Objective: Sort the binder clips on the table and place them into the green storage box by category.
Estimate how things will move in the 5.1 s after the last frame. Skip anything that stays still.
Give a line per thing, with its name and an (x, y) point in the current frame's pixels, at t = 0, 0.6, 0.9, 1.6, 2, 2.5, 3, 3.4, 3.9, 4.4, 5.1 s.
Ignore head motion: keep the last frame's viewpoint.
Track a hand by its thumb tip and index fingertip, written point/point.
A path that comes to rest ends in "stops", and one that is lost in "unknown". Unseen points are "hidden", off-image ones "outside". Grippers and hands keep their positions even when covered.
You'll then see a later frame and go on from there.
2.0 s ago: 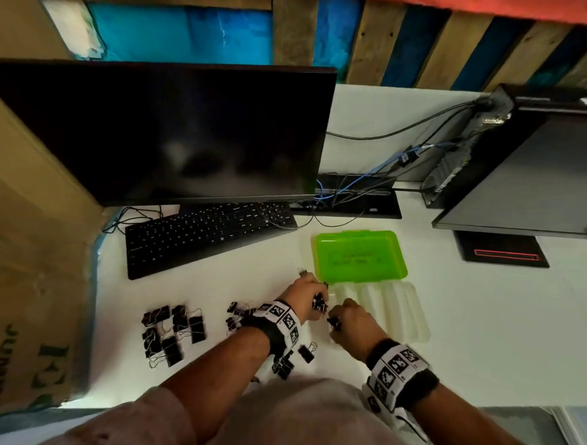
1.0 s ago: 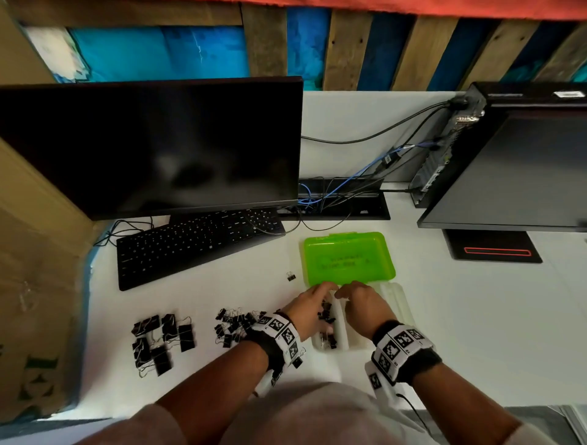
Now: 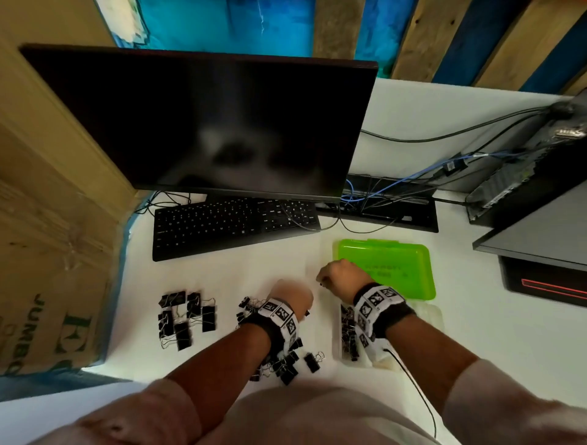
tiny black binder clip: (320, 280) (359, 311) hidden hidden hidden hidden hidden hidden hidden hidden hidden
bunch of small black binder clips: (249, 309) (249, 309) (249, 309) (261, 324) (256, 319) (259, 315) (289, 302) (354, 293) (388, 339) (382, 352) (378, 330)
left hand: (300, 309)/(305, 303) (339, 312)/(344, 303) (276, 306)/(273, 280) (265, 341)/(258, 294) (256, 335)/(261, 295) (262, 323)/(263, 304) (253, 311)/(259, 311) (280, 293)/(292, 295) (378, 320)/(392, 324) (382, 315)/(385, 313) (277, 316)/(280, 274)
right hand: (328, 282)/(319, 282) (374, 311)/(357, 314) (308, 351)/(293, 314) (284, 317)/(278, 294) (268, 339)/(267, 302) (272, 325)/(269, 302) (296, 313)/(289, 296) (351, 300)/(347, 289) (388, 347)/(379, 332) (387, 363)/(377, 346) (353, 317)/(341, 309)

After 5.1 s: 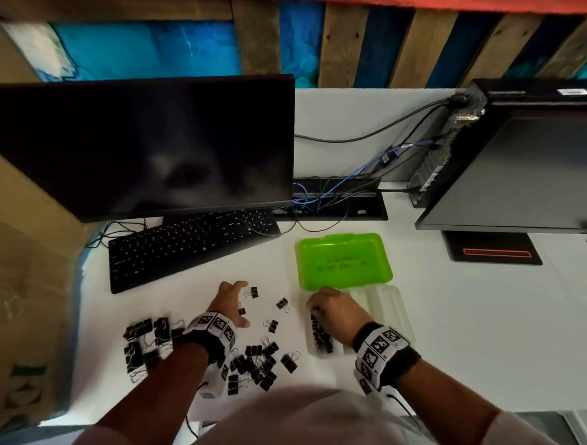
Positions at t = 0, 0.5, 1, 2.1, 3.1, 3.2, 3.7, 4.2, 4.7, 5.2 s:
bunch of small black binder clips: (344, 317) (341, 305) hidden (346, 333) (341, 320) stops
bunch of medium black binder clips: (256, 365) (256, 365) (256, 365) (256, 365) (255, 356) (254, 352) (258, 340) (273, 342) (265, 330) (269, 320)
few medium black binder clips: hidden hidden hidden hidden hidden hidden (275, 350) (286, 347) (310, 304) (369, 312)
left hand: (249, 324)/(246, 284) (246, 315)/(246, 305) (257, 301)/(263, 301) (306, 295)/(331, 290) (260, 373)/(256, 338) (257, 368)/(256, 337) (247, 350)/(249, 338) (268, 356)/(274, 326) (262, 343)/(269, 326) (268, 334)/(272, 321)
right hand: (319, 309)/(307, 304) (272, 318)/(271, 317) (289, 305)/(285, 307) (360, 340)/(351, 331) (266, 362)/(259, 342) (268, 354)/(263, 340) (277, 345)/(274, 341) (285, 340)/(281, 336) (317, 305)/(318, 300) (380, 309)/(376, 313)

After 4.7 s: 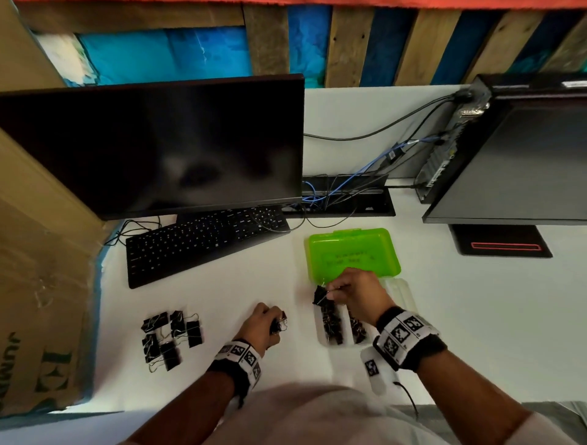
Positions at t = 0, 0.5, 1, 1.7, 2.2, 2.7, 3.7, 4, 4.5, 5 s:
bunch of medium black binder clips: (277, 323) (283, 312) (301, 296) (393, 303) (392, 311) (388, 314) (376, 309) stops
few medium black binder clips: (321, 295) (379, 304) (381, 308) hidden hidden hidden hidden hidden hidden hidden
bunch of large black binder clips: (161, 340) (161, 340) (161, 340) (161, 340) (161, 340) (161, 340) (170, 335) (181, 331) (240, 319) (293, 292)
few large black binder clips: (186, 328) (186, 328) (186, 328) (186, 328) (186, 328) (186, 328) (186, 328) (193, 329) (261, 313) (363, 269)
left hand: (275, 335)/(281, 318) (280, 326)/(284, 314) (300, 309)/(305, 297) (397, 312)/(388, 284) (395, 307)/(387, 286) (377, 294)/(386, 290) (181, 346)/(147, 311) (181, 352)/(167, 315) (236, 318)/(242, 311) (287, 291)/(296, 285)
right hand: (328, 296)/(329, 292) (390, 301)/(386, 305) (383, 314)/(388, 296) (406, 325)/(393, 293) (396, 321)/(397, 296) (387, 317)/(390, 293) (214, 325)/(182, 316) (195, 330)/(174, 327) (261, 312)/(265, 310) (369, 265)/(375, 274)

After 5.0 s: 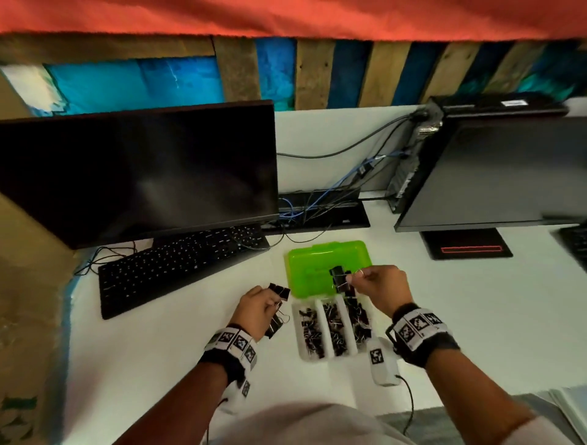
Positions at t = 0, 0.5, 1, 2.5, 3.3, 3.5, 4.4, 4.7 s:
bunch of large black binder clips: (276, 308) (336, 290) (349, 291) (347, 295) stops
few large black binder clips: (342, 281) (380, 304) (381, 303) (381, 292) (376, 309) (376, 309) (376, 316) (376, 319)
left hand: (270, 308)/(279, 301) (333, 286)/(338, 282) (348, 288)/(352, 283) stops
right hand: (347, 276)/(354, 284) (386, 295)/(389, 304) (389, 294)/(393, 284) (375, 296)/(381, 279) (381, 311)/(379, 301) (393, 307)/(386, 306) (369, 289)/(371, 285) (374, 300)/(363, 286)

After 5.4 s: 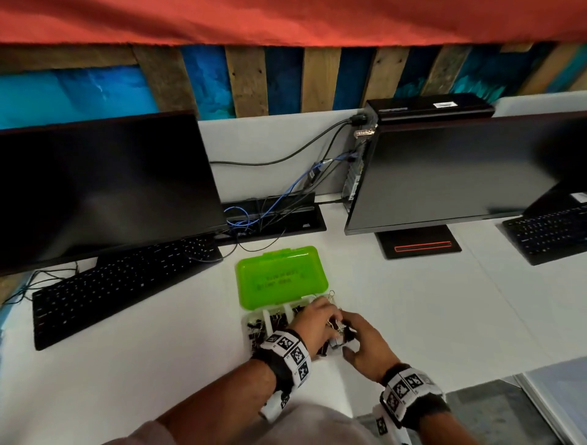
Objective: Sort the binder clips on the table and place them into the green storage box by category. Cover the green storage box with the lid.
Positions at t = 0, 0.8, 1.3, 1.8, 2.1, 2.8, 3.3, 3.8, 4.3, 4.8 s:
storage box with green hinged lid: (288, 304) (288, 304) (288, 304) (288, 304) (288, 304) (288, 304) (288, 304) (288, 304) (288, 304) (289, 323)
bunch of large black binder clips: (336, 328) (346, 330) (335, 332) (325, 335) (323, 335) (321, 332) (322, 328) (320, 333) stops
left hand: (336, 331)/(340, 318) (349, 328)/(359, 324) (335, 315)/(341, 312) (325, 324)/(335, 313) (316, 339)/(324, 335) (317, 337)/(324, 330) (307, 344)/(311, 346) (238, 290)/(236, 277) (239, 297)/(235, 279) (248, 324)/(243, 297)
right hand: (345, 348)/(335, 316) (345, 339)/(342, 328) (340, 344)/(335, 329) (334, 357)/(329, 350) (325, 360)/(329, 354) (323, 340)/(339, 337) (327, 342)/(335, 338) (312, 326)/(315, 322) (315, 313)/(316, 309) (326, 323)/(328, 301)

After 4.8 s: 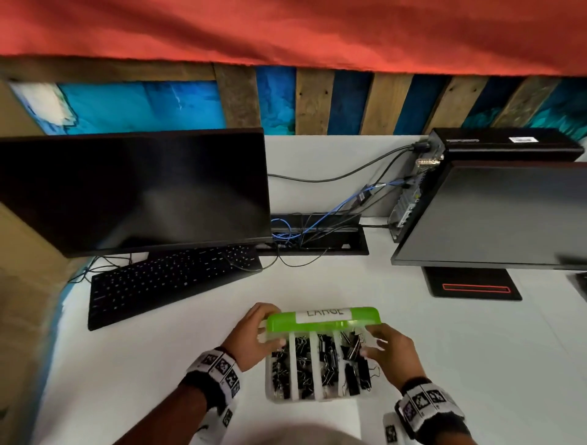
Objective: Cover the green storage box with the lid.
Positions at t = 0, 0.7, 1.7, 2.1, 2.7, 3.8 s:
storage box with green hinged lid: (324, 349) (327, 369) stops
left hand: (283, 343)/(282, 314) (293, 419)/(293, 372) (309, 414)/(307, 388) (321, 414)/(309, 383) (324, 417)/(321, 371) (326, 413)/(330, 366)
right hand: (363, 356)/(367, 332) (359, 372)/(372, 372) (367, 380)/(376, 358) (367, 382)/(351, 361) (353, 384)/(351, 370) (352, 426)/(342, 398)

